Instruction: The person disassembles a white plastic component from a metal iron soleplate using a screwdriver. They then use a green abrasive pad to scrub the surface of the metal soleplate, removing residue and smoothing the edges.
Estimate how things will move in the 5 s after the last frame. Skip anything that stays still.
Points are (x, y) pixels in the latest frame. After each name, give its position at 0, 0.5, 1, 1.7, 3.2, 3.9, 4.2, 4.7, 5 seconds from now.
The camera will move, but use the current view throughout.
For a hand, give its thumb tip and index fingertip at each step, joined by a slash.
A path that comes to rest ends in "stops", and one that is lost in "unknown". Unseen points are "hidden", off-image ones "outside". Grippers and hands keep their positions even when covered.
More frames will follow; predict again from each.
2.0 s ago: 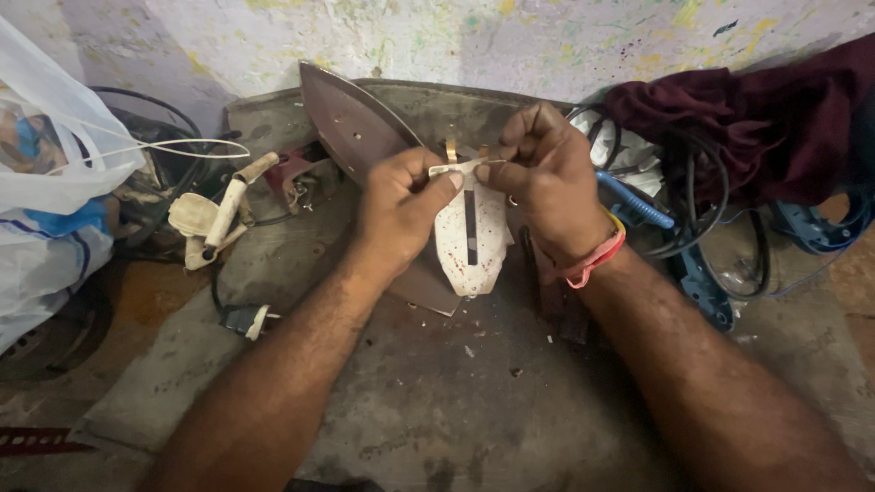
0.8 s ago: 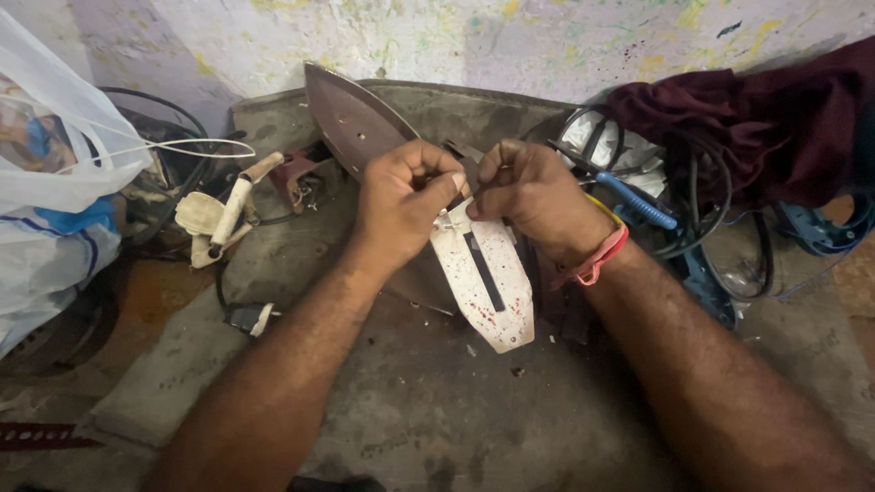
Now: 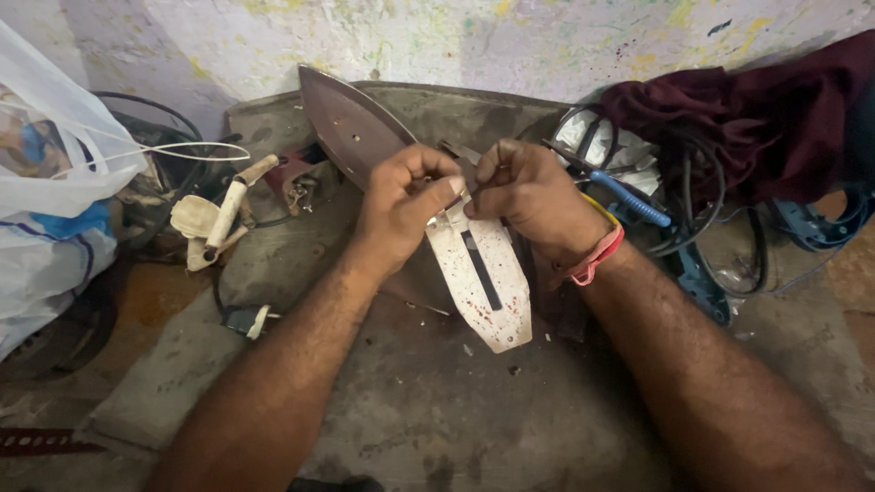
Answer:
white slotted heating element plate: (480, 271) (487, 266) (625, 129) (637, 166) stops
left hand: (457, 185)/(457, 176) (464, 183)/(459, 157) (362, 121)/(366, 115) (335, 111)/(296, 69) (448, 190)/(441, 140) (319, 242)/(317, 219) (246, 321)/(230, 290) (314, 254)/(290, 212) (341, 121)/(293, 96)
right hand: (472, 210)/(481, 185) (478, 206)/(486, 183) (683, 85)/(705, 67) (485, 207)/(471, 148) (474, 207)/(460, 166) (409, 303)/(417, 298) (458, 188)/(463, 201) (472, 183)/(482, 190) (464, 198)/(472, 195)

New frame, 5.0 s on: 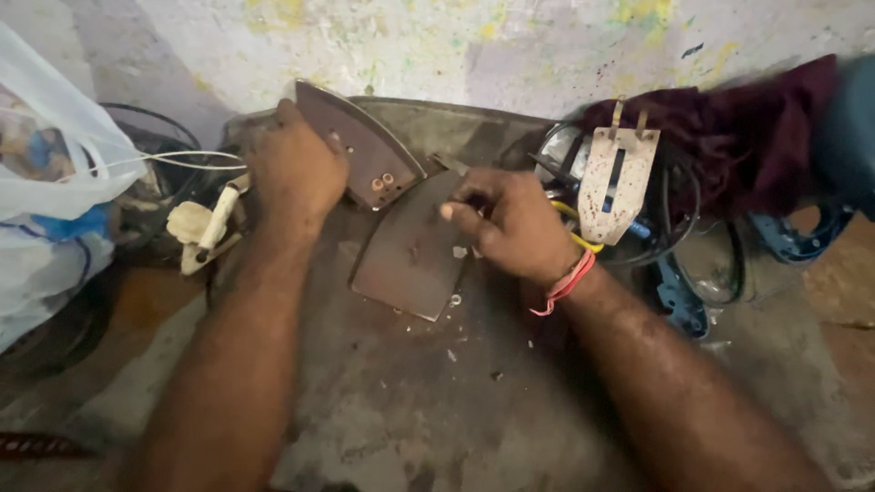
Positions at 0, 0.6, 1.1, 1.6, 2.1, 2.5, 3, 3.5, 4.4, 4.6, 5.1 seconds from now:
pointed metal iron cover shell: (357, 148) (370, 126) (433, 135) (418, 155) (422, 141) (443, 145) (422, 143) (430, 114) (409, 142) (422, 152) (409, 139)
left hand: (338, 134)/(292, 110) (317, 105)/(296, 52) (385, 142)/(373, 78) (388, 170)/(391, 90) (391, 159)/(364, 68) (391, 133)/(406, 109) (386, 138)/(403, 86) (374, 117)/(338, 94) (394, 142)/(409, 121) (402, 157)/(422, 130) (408, 172)/(418, 108)
right hand: (451, 209)/(460, 207) (456, 199)/(465, 180) (493, 168)/(482, 142) (485, 192)/(491, 156) (488, 177)/(496, 148) (516, 143)/(517, 139) (487, 156)/(476, 168) (465, 170)/(458, 147) (523, 232)/(537, 207) (501, 210)/(498, 192) (466, 230)/(483, 220)

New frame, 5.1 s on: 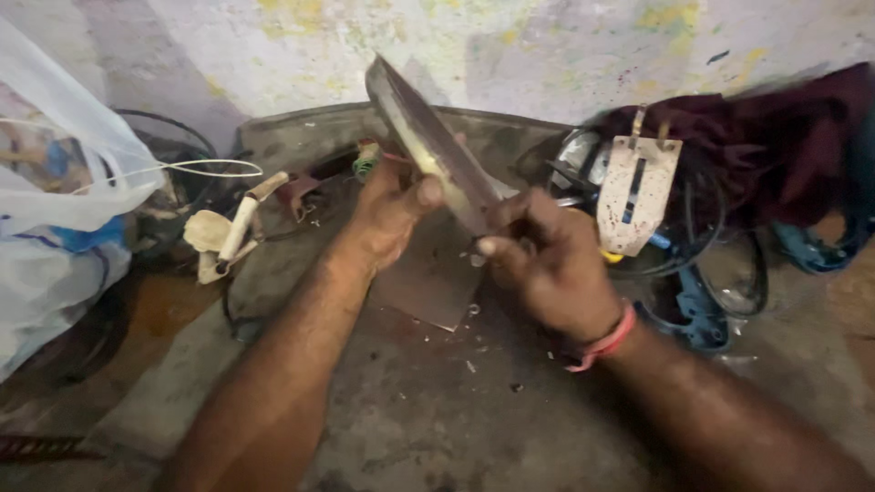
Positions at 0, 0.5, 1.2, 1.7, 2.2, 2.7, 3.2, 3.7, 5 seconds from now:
white slotted heating element plate: (636, 191) (636, 191) (636, 191) (634, 194) (611, 157) (557, 169) (562, 183) stops
pointed metal iron cover shell: (435, 153) (433, 170) (367, 152) (358, 152) (367, 151) (409, 174) (423, 185) (375, 158) (404, 193)
blue-handled pliers: (599, 198) (599, 198) (599, 198) (599, 198) (599, 198) (599, 198) (599, 198) (599, 198) (610, 229)
left hand: (431, 184)/(437, 119) (418, 163)/(432, 105) (334, 135)/(384, 100) (331, 138)/(373, 90) (344, 141)/(382, 92) (382, 165)/(415, 86) (393, 157)/(403, 86) (335, 136)/(378, 107) (378, 164)/(424, 118)
right hand: (487, 242)/(505, 232) (452, 267)/(460, 237) (637, 185)/(704, 154) (629, 196)/(678, 126) (640, 140)/(657, 122) (559, 161)/(570, 142) (476, 233)/(498, 221) (482, 241)/(492, 222) (606, 241)/(637, 234)

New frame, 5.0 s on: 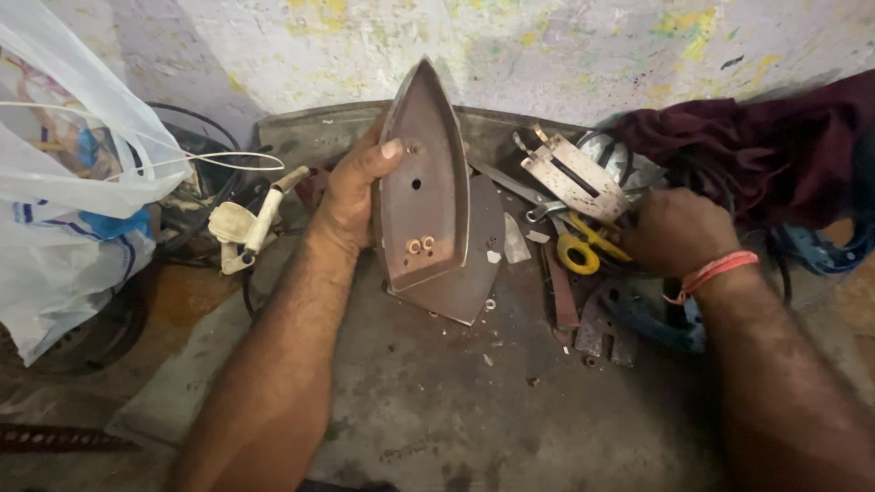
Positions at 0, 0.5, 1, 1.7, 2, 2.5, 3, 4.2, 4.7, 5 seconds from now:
white slotted heating element plate: (576, 178) (603, 147) (625, 161) (607, 223) stops
pointed metal iron cover shell: (422, 183) (416, 180) (420, 179) (418, 178) (418, 176) (398, 156) (414, 159) (429, 164) (430, 166) (423, 171)
blue-handled pliers: (626, 221) (656, 175) (704, 186) (775, 93) (764, 54) (477, 180) (476, 205) (490, 204) stops
coiled black power cord: (697, 182) (658, 220) (691, 210) (698, 180) (704, 195) stops
left hand: (399, 153)/(443, 110) (391, 152)/(429, 103) (392, 149)/(423, 97) (395, 146)/(439, 108) (396, 148)/(434, 100) (391, 172)/(395, 62) (409, 198)/(424, 83) (432, 207)/(448, 102) (420, 199)/(425, 79) (401, 136)/(420, 103)
right hand: (620, 235)/(650, 229) (660, 187)/(688, 200) (703, 202)/(729, 227) (800, 127)/(747, 141) (796, 103)/(765, 100) (510, 227)/(495, 235) (511, 236)/(488, 238) (501, 248)/(506, 264) (501, 254)/(500, 253) (493, 248)/(498, 257)

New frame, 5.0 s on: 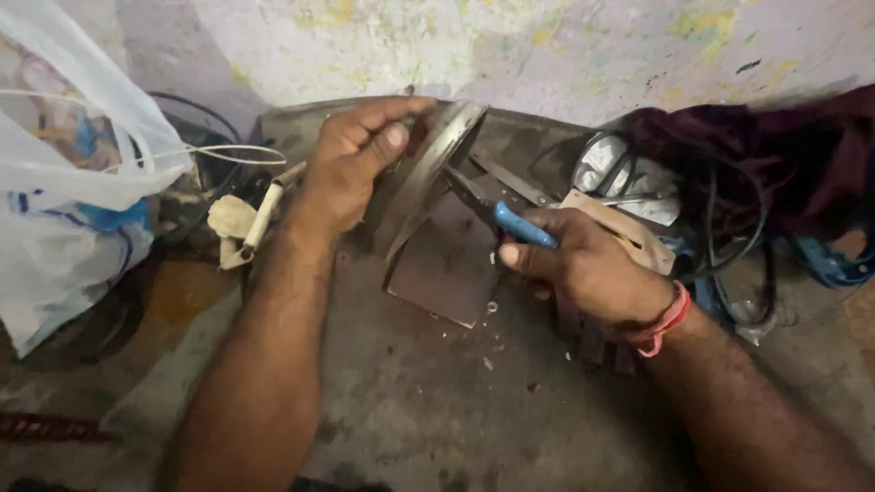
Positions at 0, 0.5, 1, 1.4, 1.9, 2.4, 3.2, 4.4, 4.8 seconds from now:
pointed metal iron cover shell: (429, 171) (433, 174) (447, 174) (447, 179) (453, 187) (461, 204) (446, 199) (431, 186) (441, 189)
blue-handled pliers: (500, 212) (499, 216) (517, 218) (512, 226) (517, 231) (522, 243) hidden hidden (628, 204)
left hand: (407, 134)/(428, 101) (423, 132)/(438, 123) (427, 136)/(443, 115) (433, 137)/(445, 130) (442, 142)/(434, 146) (455, 136)/(437, 163) (436, 117)/(425, 152) (382, 109)/(405, 127) (408, 126)/(428, 165)
right hand: (499, 252)/(503, 260) (499, 267)/(509, 266) (516, 249)/(519, 271) (511, 261)/(503, 257) (509, 270)/(518, 277) (515, 285)/(505, 264) (569, 206)/(547, 143) (519, 166)/(544, 189) (463, 177)/(452, 176)

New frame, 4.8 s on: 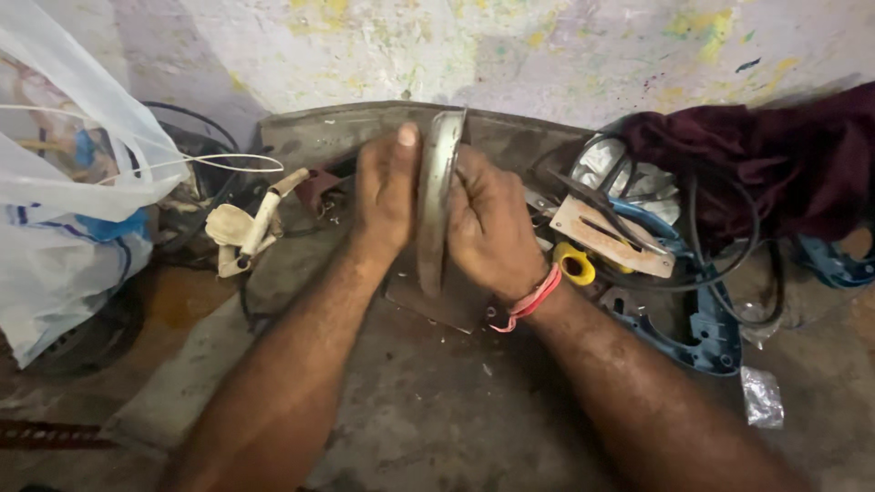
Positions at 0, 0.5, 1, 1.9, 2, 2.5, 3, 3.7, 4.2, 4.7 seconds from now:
pointed metal iron cover shell: (437, 195) (436, 192) (440, 196) (448, 198) (447, 195) (444, 198) (443, 194) (439, 190) (442, 191) (431, 162)
left hand: (404, 133)/(426, 171) (394, 126)/(432, 161) (398, 133)/(435, 168) (411, 138)/(433, 174) (409, 141)/(438, 176) (410, 140)/(441, 174) (410, 135)/(438, 164) (394, 125)/(413, 136) (397, 129)/(434, 163) (359, 105)/(422, 127)
right hand: (459, 184)/(448, 182) (455, 175)/(457, 176) (460, 193)/(462, 185) (469, 211)/(461, 180) (465, 193)/(463, 180) (462, 210)/(457, 176) (462, 201)/(462, 193) (510, 228)/(502, 221) (446, 286)/(490, 103) (418, 267)/(478, 113)

